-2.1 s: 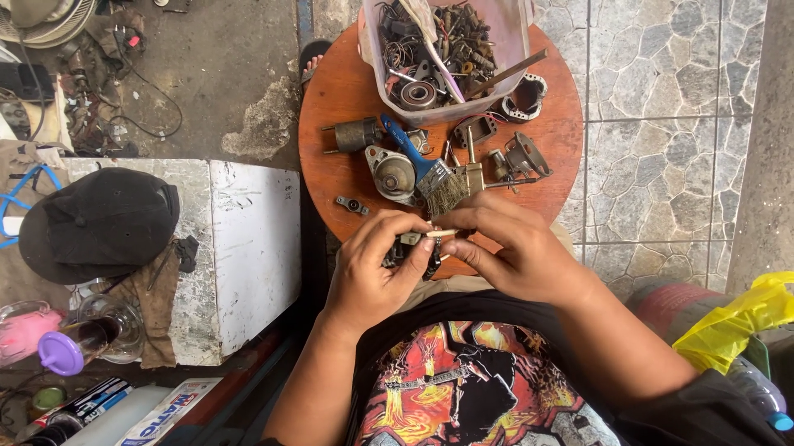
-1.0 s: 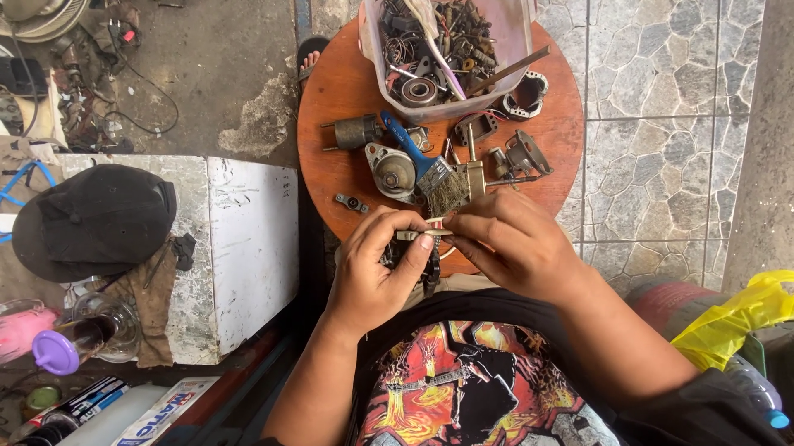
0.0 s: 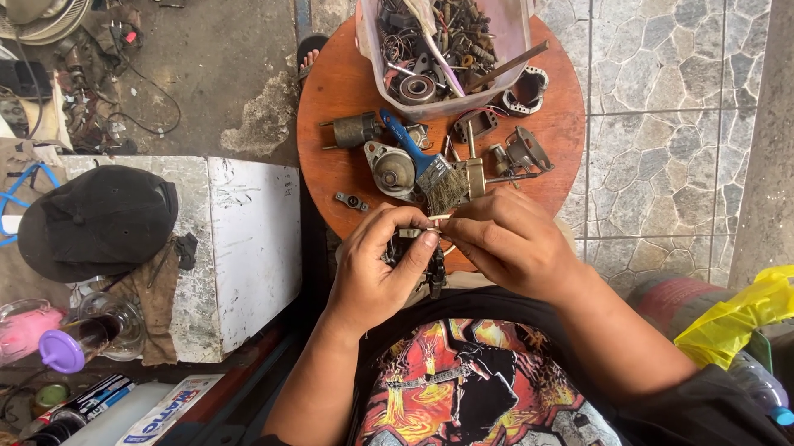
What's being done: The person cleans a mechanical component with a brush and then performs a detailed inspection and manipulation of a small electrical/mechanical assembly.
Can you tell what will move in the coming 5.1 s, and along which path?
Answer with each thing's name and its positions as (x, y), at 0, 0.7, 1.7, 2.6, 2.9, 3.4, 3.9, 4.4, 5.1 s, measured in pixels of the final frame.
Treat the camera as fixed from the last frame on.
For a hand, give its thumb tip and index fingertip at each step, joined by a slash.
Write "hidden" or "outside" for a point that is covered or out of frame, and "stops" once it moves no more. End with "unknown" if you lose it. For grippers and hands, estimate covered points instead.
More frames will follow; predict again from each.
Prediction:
small black electrical assembly with wires: (416, 251) (417, 249) (416, 252) (415, 250) (419, 248) (417, 244) (413, 244) (424, 244) (394, 240)
left hand: (431, 235)/(428, 224) (432, 230)/(434, 219) (433, 239)/(431, 223) (431, 245)/(428, 226) (430, 241)/(431, 227) (438, 243)/(437, 227) (435, 244)/(435, 223) (435, 228)/(439, 218) (395, 209)/(403, 202)
right hand: (449, 230)/(445, 227) (447, 227)/(445, 215) (454, 228)/(454, 227) (453, 233)/(451, 233) (450, 233)/(448, 234) (445, 236)/(444, 222) (448, 226)/(451, 238) (457, 222)/(452, 223) (495, 171)/(492, 169)

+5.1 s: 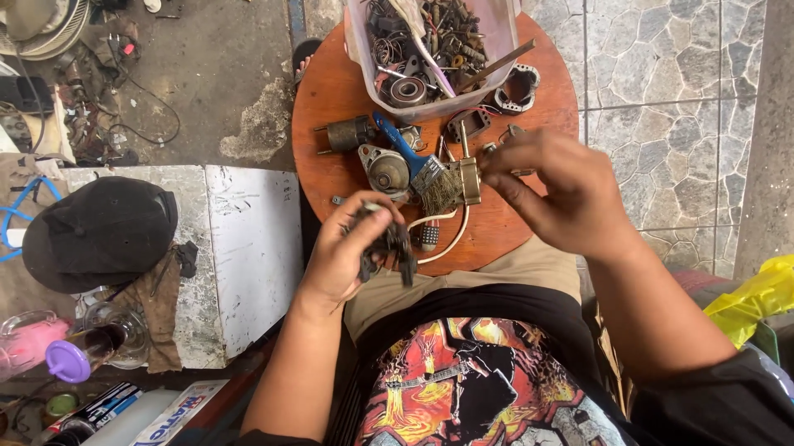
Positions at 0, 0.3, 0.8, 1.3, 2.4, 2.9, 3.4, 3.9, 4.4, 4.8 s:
small black electrical assembly with wires: (386, 242) (393, 212) (405, 219) (415, 214) (416, 220) (422, 213) (427, 213) (415, 199) (427, 197) (438, 199)
left hand: (385, 210)/(394, 203) (371, 191)/(378, 183) (391, 212)/(391, 181) (412, 228)/(401, 188) (405, 226)/(394, 195) (419, 239)/(405, 202) (414, 233)/(406, 197) (399, 228)/(387, 196) (436, 239)/(401, 207) (396, 222)/(368, 191)
right hand: (482, 169)/(478, 167) (466, 208)/(452, 204) (422, 230)/(417, 201) (440, 229)/(430, 197) (434, 220)/(434, 200) (436, 218)/(440, 196) (442, 211)/(452, 191) (448, 200)/(454, 183) (421, 234)/(432, 210) (464, 216)/(464, 213)

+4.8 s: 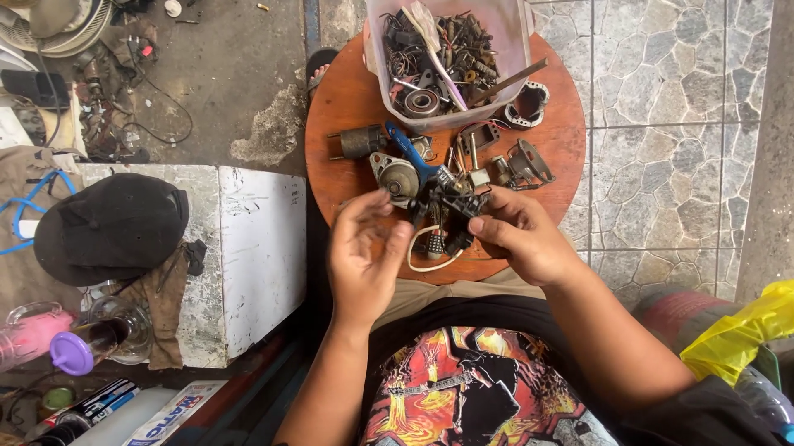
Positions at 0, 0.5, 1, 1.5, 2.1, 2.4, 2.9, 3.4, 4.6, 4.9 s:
small black electrical assembly with wires: (448, 206) (438, 222) (437, 224) (410, 212) (426, 221) (437, 218) (437, 228) (466, 264) (452, 235) (398, 219)
left hand: (408, 226)/(381, 195) (427, 238)/(403, 195) (429, 252)/(408, 194) (403, 226)/(386, 194) (407, 230)/(397, 200) (419, 238)/(410, 204) (426, 249)/(415, 209) (452, 284)/(437, 243) (430, 262)/(415, 231) (389, 221)/(382, 210)
right hand: (472, 224)/(472, 220) (467, 230)/(461, 226) (459, 232)/(462, 229) (466, 197)/(466, 186) (443, 245)/(443, 203) (450, 234)/(456, 206) (450, 247)/(456, 221) (472, 292)/(482, 262) (492, 234)/(487, 207) (516, 204)/(496, 187)

